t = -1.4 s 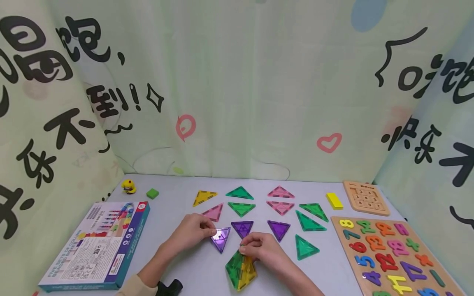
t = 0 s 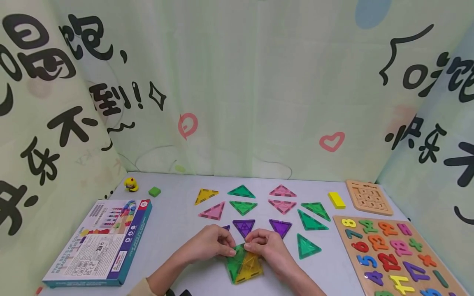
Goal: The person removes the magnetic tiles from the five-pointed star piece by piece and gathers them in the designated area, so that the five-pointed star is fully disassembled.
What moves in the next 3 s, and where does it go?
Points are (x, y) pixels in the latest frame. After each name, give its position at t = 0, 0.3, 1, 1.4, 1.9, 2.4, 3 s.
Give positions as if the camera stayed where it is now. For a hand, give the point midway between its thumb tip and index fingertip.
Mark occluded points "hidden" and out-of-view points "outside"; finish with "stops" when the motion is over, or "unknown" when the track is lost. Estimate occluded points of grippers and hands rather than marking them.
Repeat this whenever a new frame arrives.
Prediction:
green triangular magnetic tile: (235, 264) (231, 261) (171, 221) (171, 225) (170, 220) (170, 220) hidden
yellow triangular magnetic tile: (250, 268) (244, 270) (246, 274) (246, 272) (243, 262) (225, 252) (187, 229)
pink triangular magnetic tile: hidden hidden (239, 260) (238, 258) (239, 249) (244, 254) (239, 260)
left hand: (242, 249) (238, 246) (180, 212) (191, 212) (242, 253) (230, 242) (193, 223)

